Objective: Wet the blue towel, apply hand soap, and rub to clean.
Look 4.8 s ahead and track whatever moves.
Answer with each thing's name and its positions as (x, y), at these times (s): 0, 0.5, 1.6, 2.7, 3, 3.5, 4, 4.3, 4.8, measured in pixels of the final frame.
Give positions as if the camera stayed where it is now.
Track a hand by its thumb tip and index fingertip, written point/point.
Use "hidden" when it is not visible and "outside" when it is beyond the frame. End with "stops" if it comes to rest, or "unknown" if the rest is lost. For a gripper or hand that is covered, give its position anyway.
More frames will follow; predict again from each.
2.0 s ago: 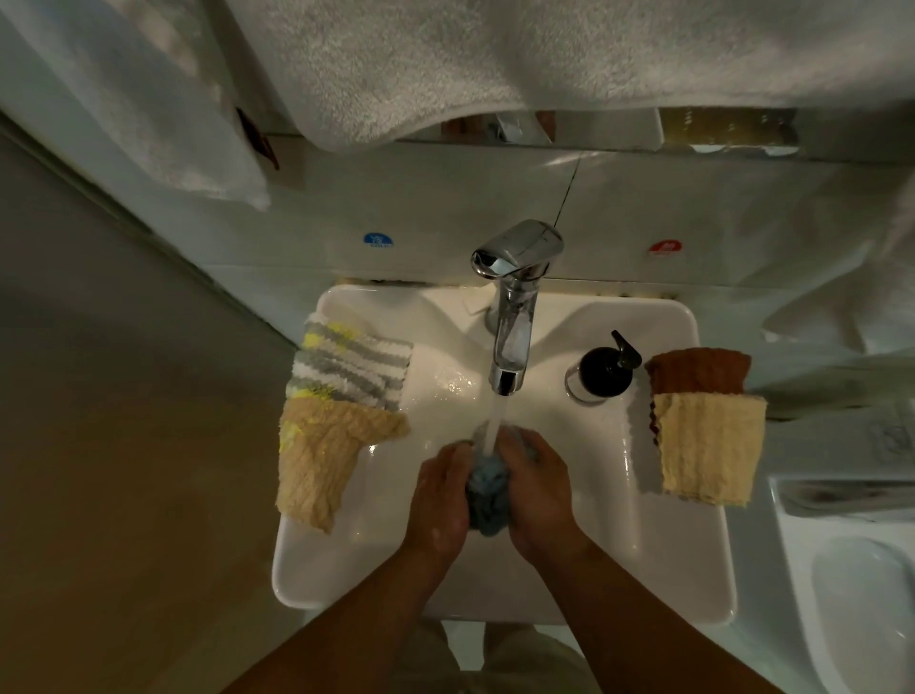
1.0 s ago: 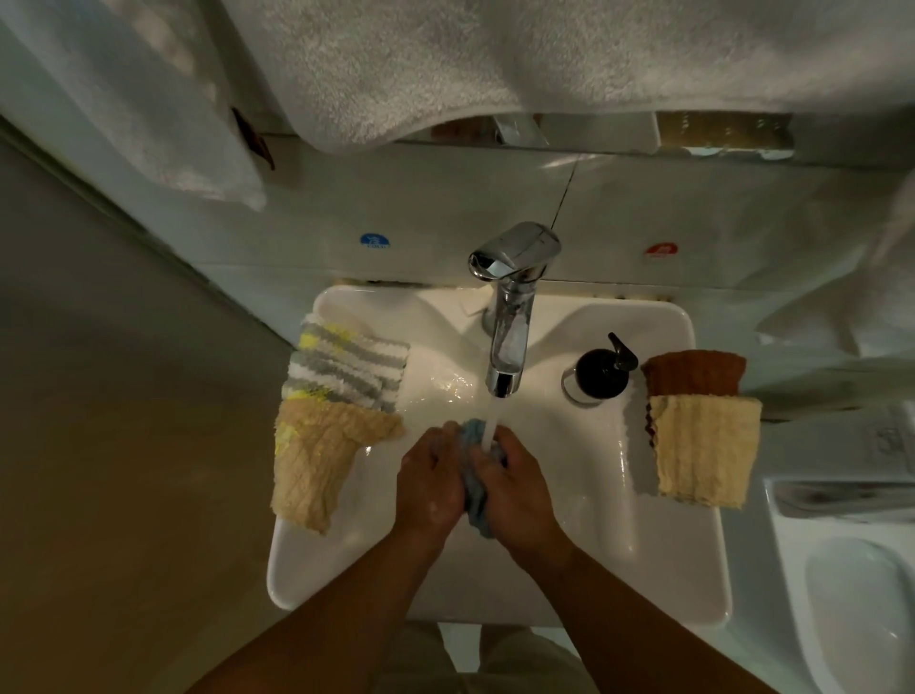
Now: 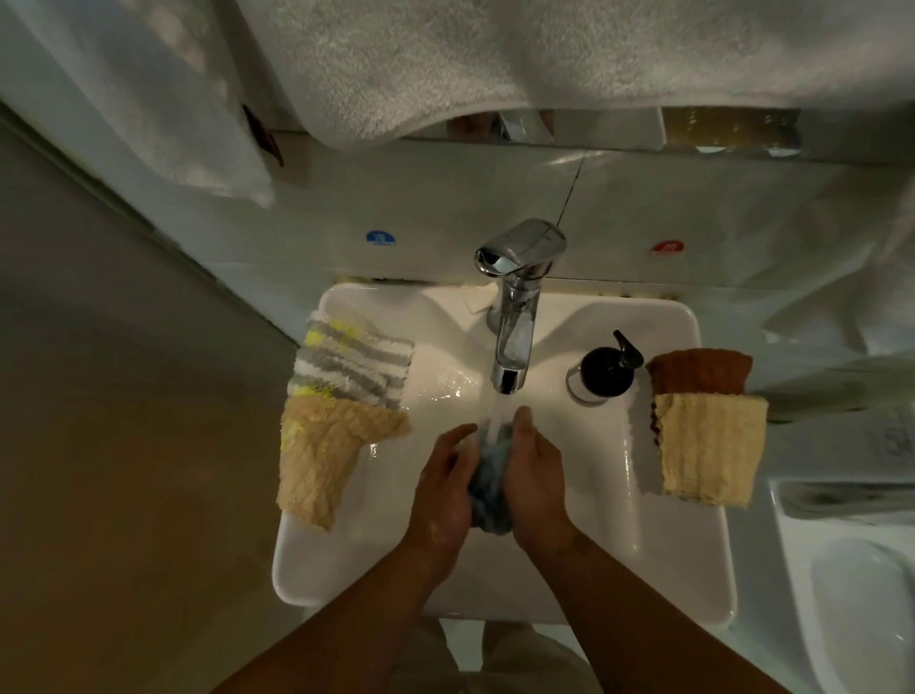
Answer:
blue towel: (490, 484) (485, 475) (485, 459) (482, 467) (470, 435) (482, 470) (481, 468) (481, 467) (501, 435)
left hand: (473, 436)/(483, 424) (470, 425)/(482, 423) (479, 444)/(464, 420) (458, 444)/(481, 443) (467, 425)/(477, 425) (464, 431)/(483, 424) (485, 427)/(484, 451) (457, 426)/(475, 426) (470, 422)/(476, 443)
right hand: (524, 408)/(489, 437) (501, 422)/(488, 436) (503, 439)/(505, 441) (490, 441)/(486, 436) (474, 427)/(463, 440) (494, 425)/(482, 432) (473, 422)/(472, 441) (509, 416)/(484, 435) (470, 423)/(476, 438)

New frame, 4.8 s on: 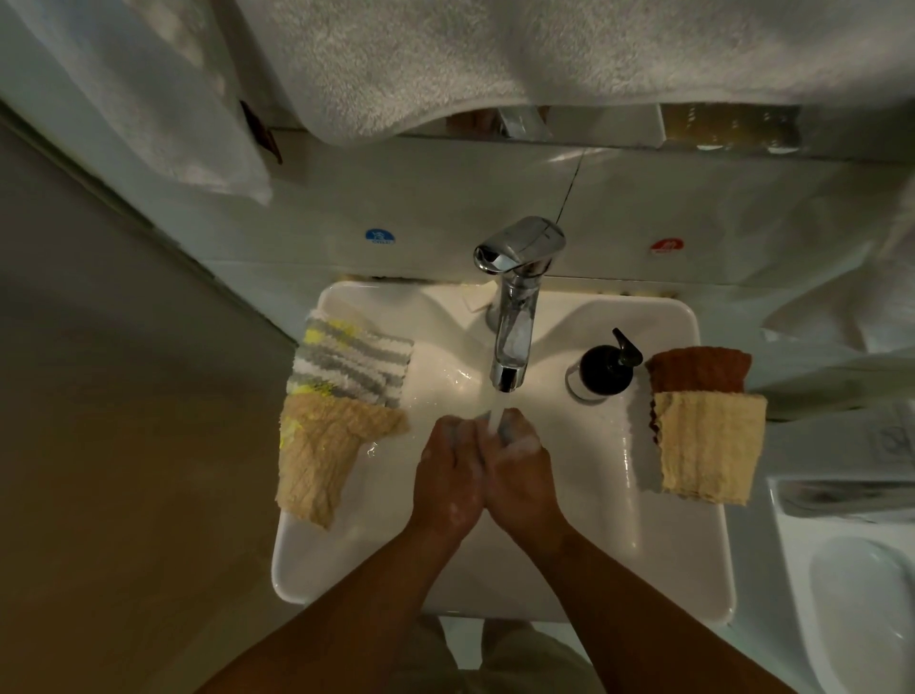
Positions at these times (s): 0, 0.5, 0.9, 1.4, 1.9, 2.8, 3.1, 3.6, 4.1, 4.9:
blue towel: (500, 434) (480, 465) (482, 438) (477, 438) (471, 439) (482, 469) (485, 469) (490, 412) (460, 388) (475, 442)
chrome faucet lever: (519, 245) (519, 245) (519, 245) (519, 245) (519, 245) (519, 245) (519, 245) (519, 245) (508, 260) (508, 259)
left hand: (469, 420)/(475, 441) (469, 422)/(474, 424) (483, 422)/(482, 425) (493, 425)/(484, 419) (466, 421)/(470, 436) (466, 419)/(479, 438) (471, 422)/(483, 431) (478, 382)/(488, 382) (437, 350)/(452, 353) (459, 431)/(479, 456)
right hand: (469, 421)/(475, 437) (495, 419)/(482, 430) (483, 420)/(480, 426) (481, 427)/(470, 434) (466, 417)/(471, 434) (490, 414)/(476, 434) (493, 416)/(478, 427) (499, 391)/(498, 364) (458, 356)/(469, 292) (484, 430)/(466, 460)

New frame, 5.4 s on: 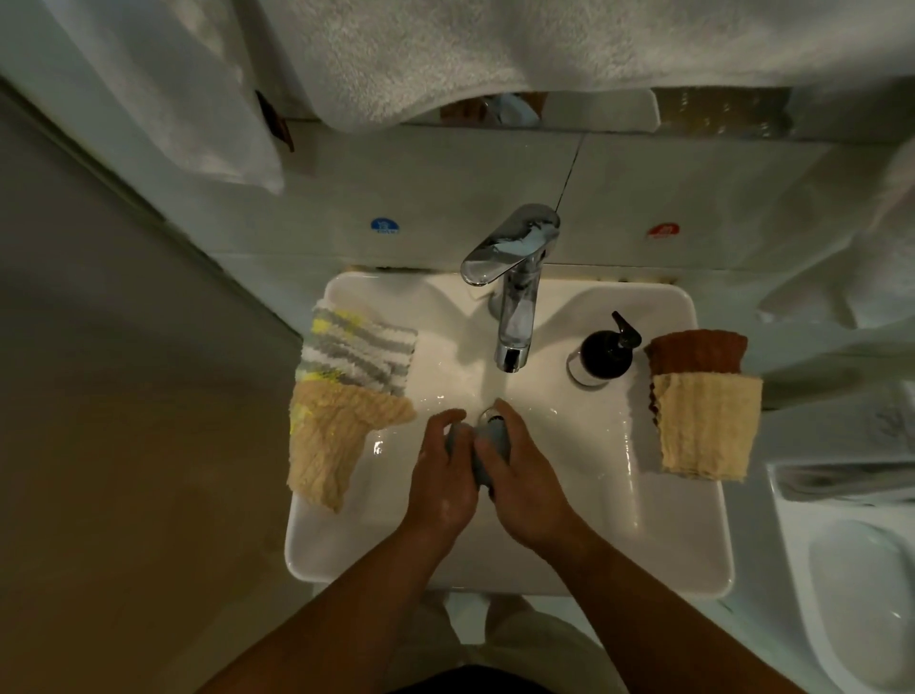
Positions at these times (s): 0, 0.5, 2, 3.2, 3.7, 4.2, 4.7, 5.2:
blue towel: (486, 446) hidden hidden hidden (489, 423) (496, 418) (499, 408) (507, 396)
left hand: (463, 421)/(471, 412) (465, 416)/(478, 429) (488, 410)/(483, 416) (481, 407)/(488, 448) (450, 392)/(463, 413) (445, 369)/(451, 384) (429, 369)/(447, 360) (416, 361)/(415, 339)
right hand: (479, 432)/(490, 404) (463, 486)/(475, 436) (495, 413)/(490, 430) (502, 435)/(498, 453) (512, 431)/(524, 389) (538, 400)/(542, 356) (599, 356)/(588, 349) (648, 311)/(636, 309)

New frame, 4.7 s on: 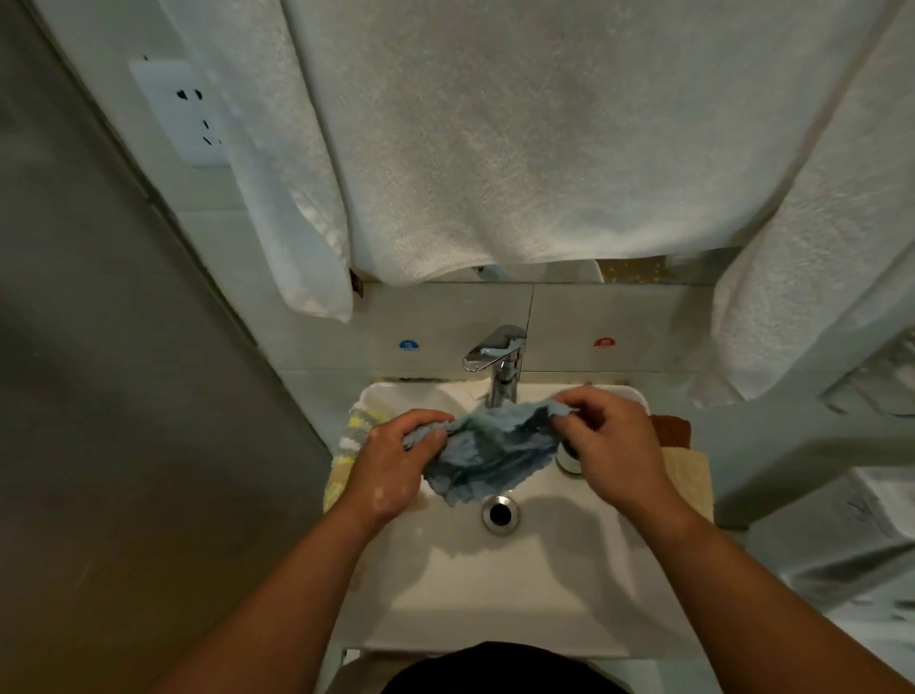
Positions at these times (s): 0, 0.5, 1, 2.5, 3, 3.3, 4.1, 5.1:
blue towel: (490, 449) (495, 440) (492, 483) (490, 477) (491, 471) (491, 478) (484, 486) (476, 523)
left hand: (442, 426)/(454, 418) (433, 417)/(433, 403) (437, 433)/(415, 391) (413, 444)/(410, 461) (409, 439)/(419, 436) (411, 436)/(417, 438) (411, 441)/(416, 447) (433, 483)/(433, 491)
right hand: (553, 409)/(543, 403) (580, 380)/(570, 376) (565, 405)/(540, 437) (562, 443)/(561, 444) (565, 427)/(557, 436) (574, 421)/(553, 448) (559, 441)/(542, 449) (515, 473)/(515, 482)

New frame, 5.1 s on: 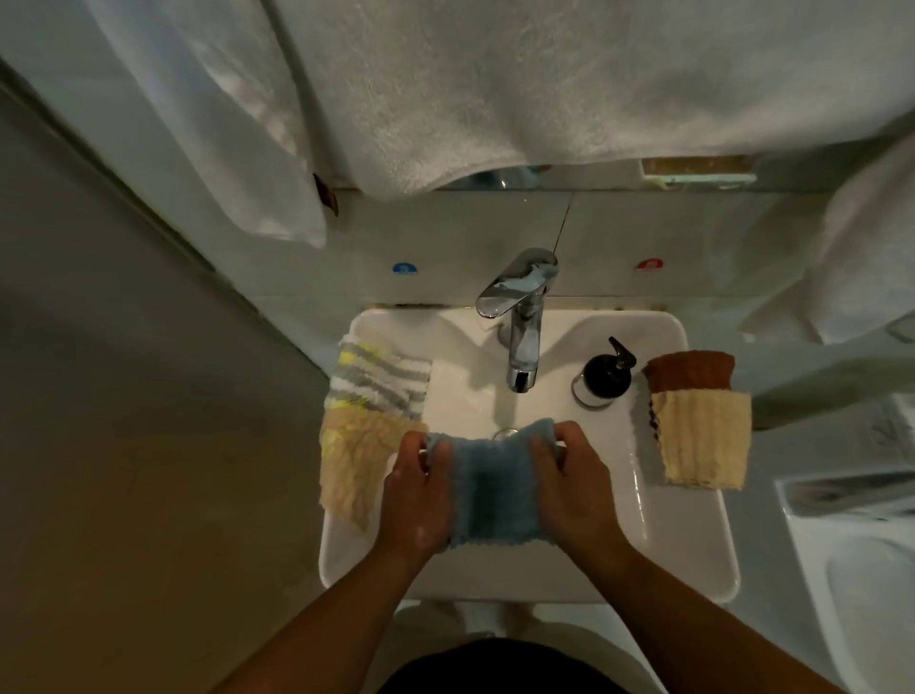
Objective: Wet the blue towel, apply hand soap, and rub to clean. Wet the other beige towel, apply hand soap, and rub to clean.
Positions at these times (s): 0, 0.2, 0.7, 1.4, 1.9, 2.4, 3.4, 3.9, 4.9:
blue towel: (492, 488) (480, 461) (490, 474) (746, 495) (707, 483) (701, 452) stops
beige towel with yellow stain: (356, 458) (356, 458) (356, 458) (356, 458) (356, 458) (356, 458) (356, 458) (354, 463) (507, 485)
left hand: (441, 439)/(441, 446) (473, 432)/(469, 446) (451, 438)/(465, 432) (703, 442)/(696, 445) (678, 438)/(667, 448) (672, 405)/(661, 420) (339, 461)/(328, 461) (325, 440)/(327, 430) (456, 459)/(459, 438)
right hand: (535, 429)/(535, 436) (469, 465)/(456, 447) (512, 429)/(502, 441) (798, 453)/(769, 463) (736, 445)/(723, 461) (732, 412)/(717, 435) (428, 466)/(436, 454) (367, 444)/(382, 436) (547, 458)/(546, 434)

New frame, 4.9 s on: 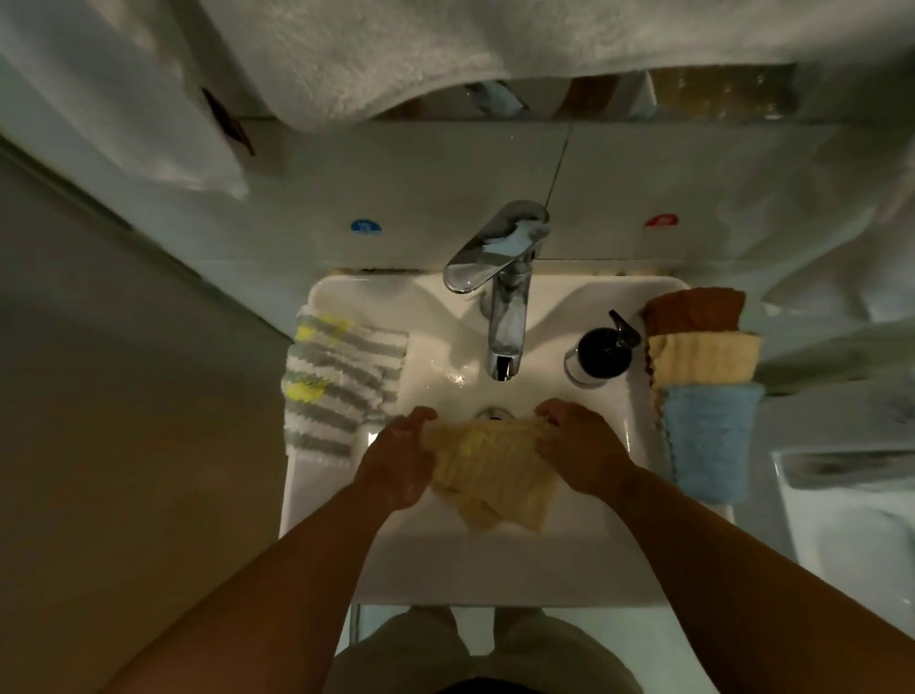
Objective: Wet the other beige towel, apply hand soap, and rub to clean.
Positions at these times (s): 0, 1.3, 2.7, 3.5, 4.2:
beige towel with yellow stain: (490, 471) (505, 467) (471, 486) (477, 500) (476, 499)
left hand: (434, 444)/(438, 419) (438, 469)/(433, 426) (411, 480)/(410, 447) (418, 496)/(418, 458) (419, 508)/(413, 476)
right hand: (535, 441)/(535, 414) (484, 289)/(516, 249) (495, 489)/(507, 437) (508, 434)/(518, 405) (502, 423)/(515, 374)

